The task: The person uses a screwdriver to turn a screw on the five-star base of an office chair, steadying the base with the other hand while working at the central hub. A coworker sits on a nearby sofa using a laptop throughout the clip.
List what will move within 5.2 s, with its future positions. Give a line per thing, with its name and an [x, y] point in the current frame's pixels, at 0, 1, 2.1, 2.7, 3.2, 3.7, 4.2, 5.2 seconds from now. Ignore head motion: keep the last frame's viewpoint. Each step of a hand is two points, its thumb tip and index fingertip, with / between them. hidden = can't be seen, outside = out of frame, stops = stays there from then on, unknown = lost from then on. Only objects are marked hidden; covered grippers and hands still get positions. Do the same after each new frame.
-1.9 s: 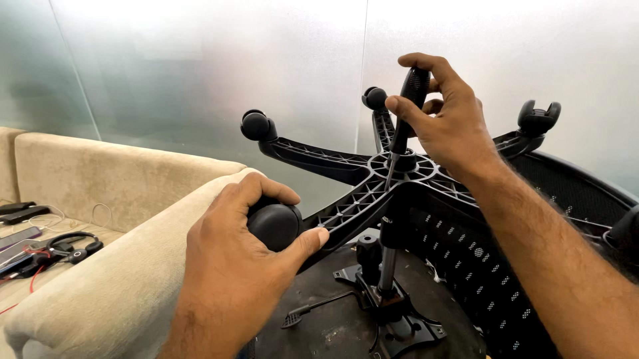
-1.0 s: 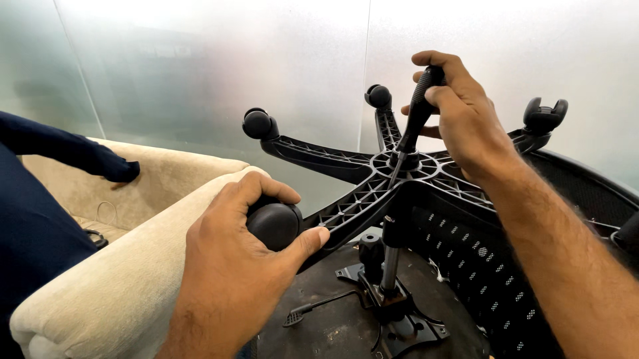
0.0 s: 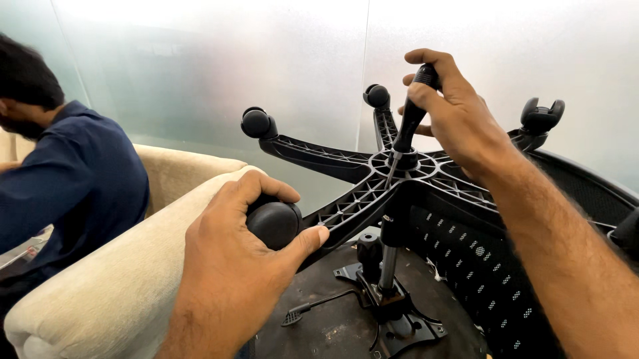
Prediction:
black-handled screwdriver: [408, 125] [410, 124] [416, 117] [412, 123] [410, 124] [413, 125] [425, 85] [397, 123]
right hand: [412, 87]/[405, 57] [412, 94]/[404, 55] [411, 92]/[414, 51] [404, 103]/[414, 69] [401, 104]/[407, 71] [414, 105]/[409, 64] [422, 54]/[443, 5] [389, 106]/[407, 73]

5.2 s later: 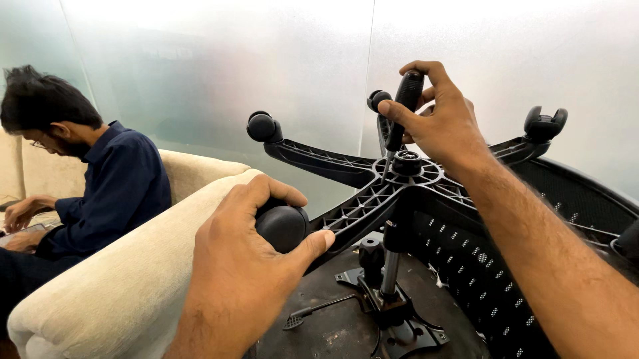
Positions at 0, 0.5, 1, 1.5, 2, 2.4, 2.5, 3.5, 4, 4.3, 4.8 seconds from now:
black-handled screwdriver: [397, 128] [395, 129] [397, 127] [409, 116] [486, 78] [476, 125] [460, 136] [410, 149] [392, 132] [388, 127] [375, 146]
black five-star chair base with casters: [406, 171] [407, 171] [409, 171] [412, 168] [409, 165] [412, 164] [412, 164] [396, 170] [386, 173] [388, 173] [392, 171]
left hand: [331, 236]/[300, 205] [329, 238]/[299, 205] [332, 238]/[301, 210] [371, 265]/[353, 215] [493, 320]/[431, 200] [318, 216]/[273, 166] [283, 195]/[225, 146] [299, 185]/[273, 204] [324, 238]/[299, 216] [341, 249]/[310, 224] [348, 268]/[323, 240]
right hand: [390, 111]/[408, 78] [380, 113]/[401, 72] [384, 118]/[404, 69] [395, 107]/[414, 50] [478, 29]/outside [452, 94]/[479, 8] [432, 112]/[454, 30] [403, 128]/[426, 63] [392, 96]/[417, 27] [394, 87]/[417, 18] [390, 97]/[377, 45]

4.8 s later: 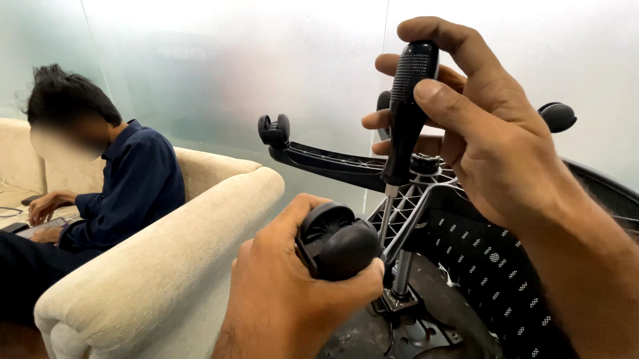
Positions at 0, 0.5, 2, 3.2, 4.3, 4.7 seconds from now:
black-handled screwdriver: [402, 145] [416, 151] [428, 168] [448, 147] [445, 149] [450, 148]
black five-star chair base with casters: [425, 173] [414, 170] [409, 169] [406, 154] stops
left hand: [370, 270]/[344, 240] [389, 278]/[360, 247] [382, 301]/[364, 252] [381, 207]/[406, 227] [423, 238]/[419, 247] [425, 245]/[427, 241]
right hand: [422, 93]/[408, 38] [437, 82]/[419, 39] [441, 100]/[427, 64] [472, 80]/[451, 41] [497, 80]/[472, 28] [444, 102]/[461, 37]

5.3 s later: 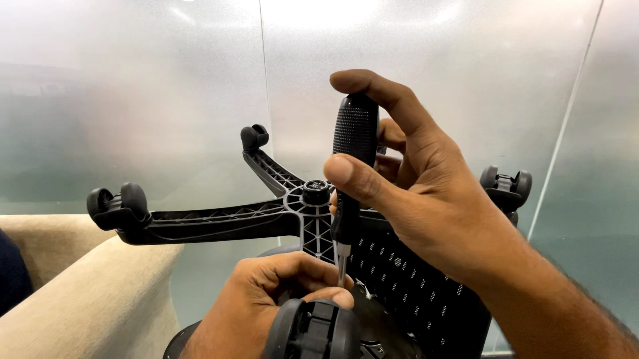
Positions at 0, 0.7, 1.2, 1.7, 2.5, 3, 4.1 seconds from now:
black-handled screwdriver: [349, 194] [344, 173] [345, 170] [339, 173] [331, 169] [317, 193] [332, 192]
left hand: [342, 294]/[345, 284] [324, 289]/[338, 275] [323, 289]/[338, 271] [327, 289]/[338, 271] [327, 289]/[328, 271] [328, 289]/[329, 261] [307, 271]/[316, 253]
right hand: [336, 170]/[339, 84] [340, 147]/[351, 44] [335, 138]/[356, 40] [345, 135]/[354, 40] [328, 141]/[349, 40] [324, 174]/[319, 80] [335, 149]/[327, 90]

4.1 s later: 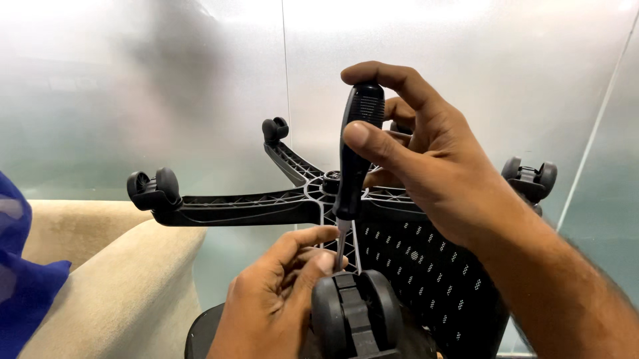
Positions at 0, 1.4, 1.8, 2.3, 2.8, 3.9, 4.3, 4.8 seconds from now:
black-handled screwdriver: [351, 179] [344, 185] [332, 187] [339, 181] [336, 181] [341, 178] [348, 180] [349, 175]
left hand: [325, 256]/[333, 241] [339, 257]/[353, 253] [332, 254]/[343, 253] [333, 260]/[330, 265] [347, 215]/[331, 215] [349, 196]/[357, 211] [364, 209]/[344, 212] [359, 192]/[350, 199]
right hand: [357, 136]/[349, 81] [328, 151]/[331, 82] [340, 141]/[327, 77] [358, 150]/[342, 68] [332, 164]/[332, 81] [364, 147]/[348, 76] [335, 163]/[342, 71] [335, 155]/[345, 64]

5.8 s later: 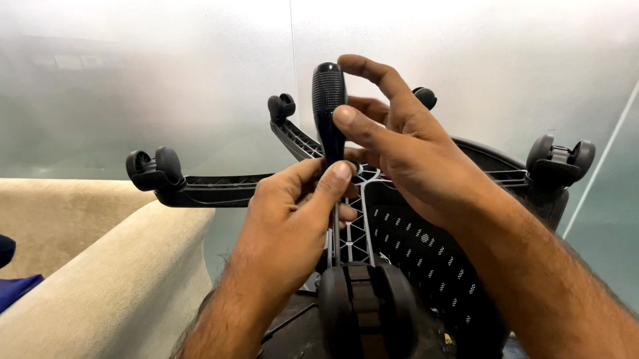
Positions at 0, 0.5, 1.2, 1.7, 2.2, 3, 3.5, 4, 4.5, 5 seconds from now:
black-handled screwdriver: [333, 160] [338, 160] [342, 159] [342, 163] [344, 164] [342, 159] [346, 160] [329, 159] [342, 160] [341, 159]
left hand: [341, 169]/[354, 190] [336, 163]/[362, 187] [348, 174]/[353, 185] [351, 194]/[330, 196] [355, 181]/[346, 187] [350, 176]/[336, 187] [355, 193]/[331, 190] [346, 174]/[365, 195] [347, 176]/[344, 180] [348, 184]/[343, 184]
right hand: [346, 117]/[344, 64] [342, 120]/[347, 42] [337, 126]/[343, 59] [325, 133]/[334, 53] [326, 127]/[333, 60] [335, 124]/[337, 52] [339, 117]/[341, 51] [325, 127]/[328, 54] [330, 123]/[334, 55] [344, 110]/[334, 50]

